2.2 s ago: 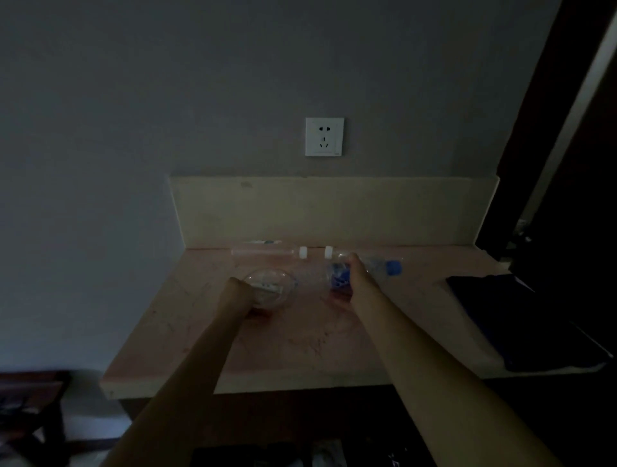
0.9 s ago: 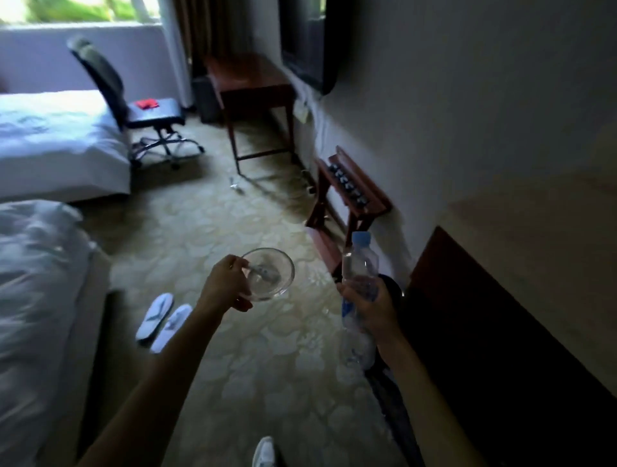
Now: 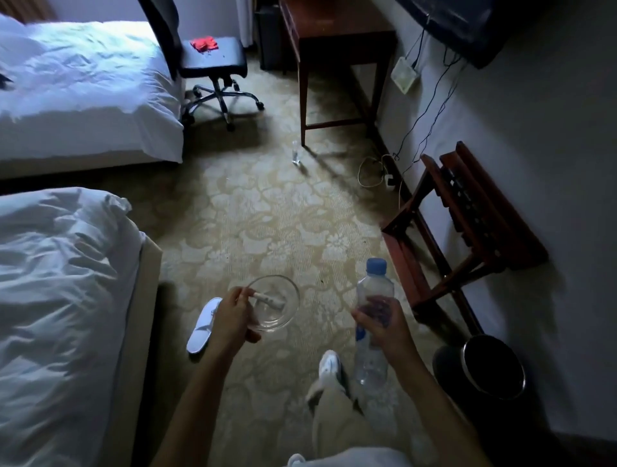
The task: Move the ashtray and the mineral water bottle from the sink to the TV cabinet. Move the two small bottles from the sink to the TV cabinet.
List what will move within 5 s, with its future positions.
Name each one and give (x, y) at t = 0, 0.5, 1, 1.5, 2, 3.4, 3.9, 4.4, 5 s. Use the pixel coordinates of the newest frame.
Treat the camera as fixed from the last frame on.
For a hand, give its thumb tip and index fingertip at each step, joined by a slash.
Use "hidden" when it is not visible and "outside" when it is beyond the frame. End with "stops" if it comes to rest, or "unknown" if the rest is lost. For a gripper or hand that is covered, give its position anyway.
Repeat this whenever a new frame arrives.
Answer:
clear glass ashtray: (271, 302) (239, 162) (232, 70) (243, 28) (267, 6) hidden (324, 15) stops
blue-capped mineral water bottle: (373, 323) (297, 138) (277, 63) (278, 22) (292, 6) (326, 3) stops
left hand: (245, 294)/(255, 297) (218, 158)/(228, 157) (217, 64)/(224, 69) (233, 23)/(238, 26) outside/(264, 4) unknown
right hand: (353, 317)/(367, 302) (284, 139)/(292, 131) (267, 63)/(275, 60) (271, 21)/(278, 19) (286, 5)/(296, 5) (321, 3)/(331, 4) (320, 4)/(328, 6) (312, 4)/(323, 7) (226, 57)/(224, 62)

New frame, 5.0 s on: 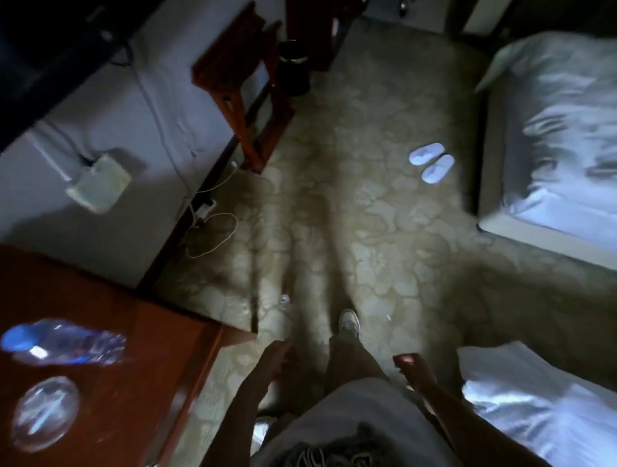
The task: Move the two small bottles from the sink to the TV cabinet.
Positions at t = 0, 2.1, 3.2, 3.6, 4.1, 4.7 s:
left hand: (294, 340)/(300, 353) outside outside outside outside outside
right hand: (394, 365)/(398, 369) outside/(439, 8) outside outside outside outside

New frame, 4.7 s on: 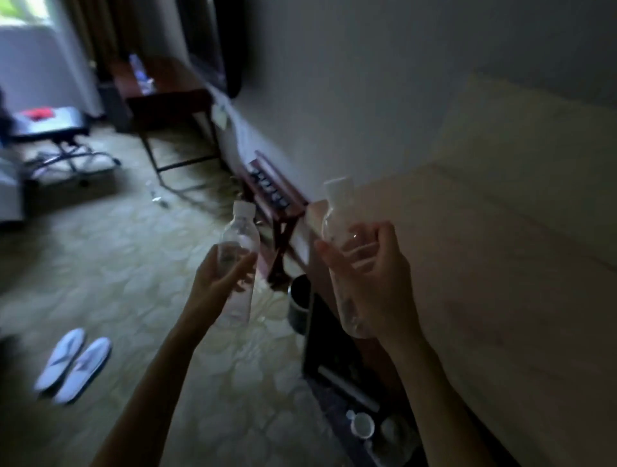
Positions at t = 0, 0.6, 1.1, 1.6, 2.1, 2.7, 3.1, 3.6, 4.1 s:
small clear white-capped bottle: (238, 265) (84, 316) (40, 196) outside (7, 104) (53, 66) (98, 56) (124, 60) (127, 69)
small clear white-capped bottle: (350, 260) (169, 302) (94, 187) (43, 138) (47, 102) (84, 76) (114, 69) (130, 70) (128, 73)
left hand: (253, 255)/(248, 253) (92, 301)/(102, 308) (46, 185)/(50, 198) outside/(4, 155) (13, 96)/(14, 106) (58, 63)/(60, 68) (99, 55)/(104, 58) (122, 63)/(128, 62) (125, 74)/(130, 68)
right hand: (318, 248)/(349, 235) (149, 296)/(174, 294) (78, 185)/(97, 188) (33, 136)/(50, 143) (38, 99)/(51, 105) (82, 76)/(92, 79) (112, 69)/(121, 72) (125, 71)/(137, 72) (124, 75)/(131, 74)

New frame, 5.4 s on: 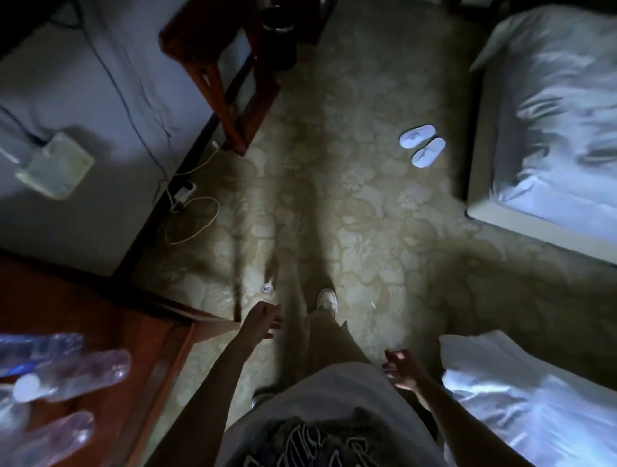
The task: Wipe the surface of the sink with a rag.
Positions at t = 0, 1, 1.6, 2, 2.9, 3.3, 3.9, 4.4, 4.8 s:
left hand: (281, 307)/(280, 313) (331, 77)/(329, 87) unknown
right hand: (385, 357)/(388, 364) (428, 135)/(429, 137) (444, 2)/(439, 6) outside outside outside outside outside outside

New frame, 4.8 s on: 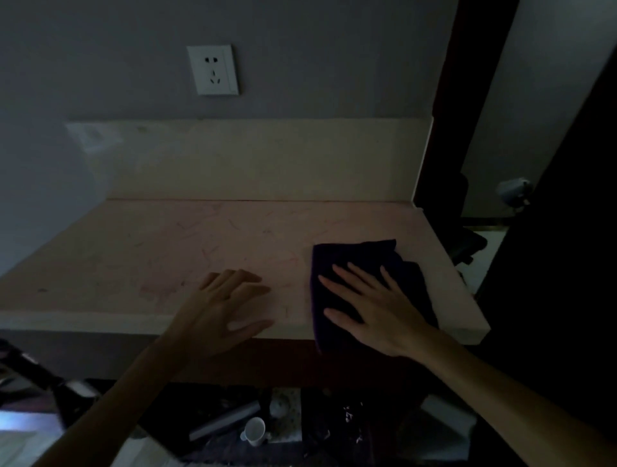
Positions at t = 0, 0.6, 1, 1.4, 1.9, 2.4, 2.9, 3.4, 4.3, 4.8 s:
dark purple rag: (370, 296) (324, 215) (308, 290) (278, 220) (257, 258) (229, 230) (203, 241) (171, 256) (93, 288) (127, 213)
left hand: (269, 318)/(266, 288) (258, 322)/(251, 277) (226, 323)/(221, 279) (211, 326)/(215, 276) (212, 328)/(196, 268) (153, 323)/(142, 277) (149, 324)/(135, 276) (78, 321)/(85, 280) (5, 310)/(24, 282) (17, 307)/(36, 278)
right hand: (331, 310)/(323, 274) (294, 221)/(298, 207) (270, 313)/(269, 274) (247, 227)/(252, 212) (221, 267)/(227, 245) (199, 237)/(203, 221) (166, 252)/(178, 233) (142, 265)/(156, 243) (66, 301)/(89, 270) (98, 220)/(115, 207)

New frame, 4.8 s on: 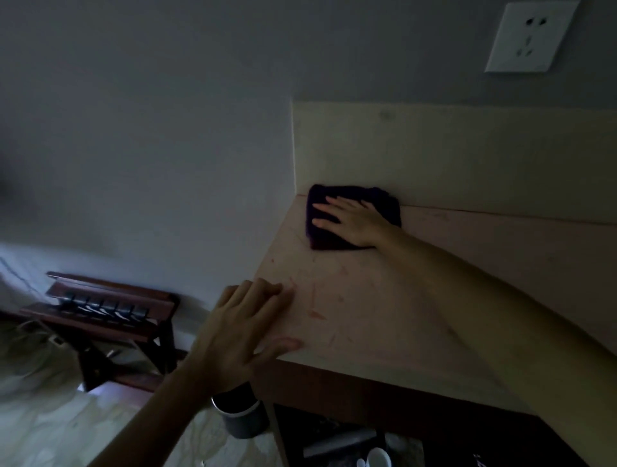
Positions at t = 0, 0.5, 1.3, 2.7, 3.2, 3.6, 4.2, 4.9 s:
dark purple rag: (352, 217) (337, 307) (313, 213) (332, 254) (366, 270) (329, 215) (333, 217) outside
left hand: (297, 335)/(287, 293) (253, 331)/(256, 301) (250, 324)/(254, 300) (332, 354)/(285, 279) (342, 366)/(316, 291) (338, 359)/(313, 305) (471, 387)/(443, 325) (475, 388)/(436, 324)
right hand: (317, 222)/(318, 206) (290, 320)/(289, 279) (276, 218)/(284, 205) (293, 264)/(298, 233) (332, 277)/(332, 243) (297, 218)/(303, 197) (310, 224)/(308, 203) outside

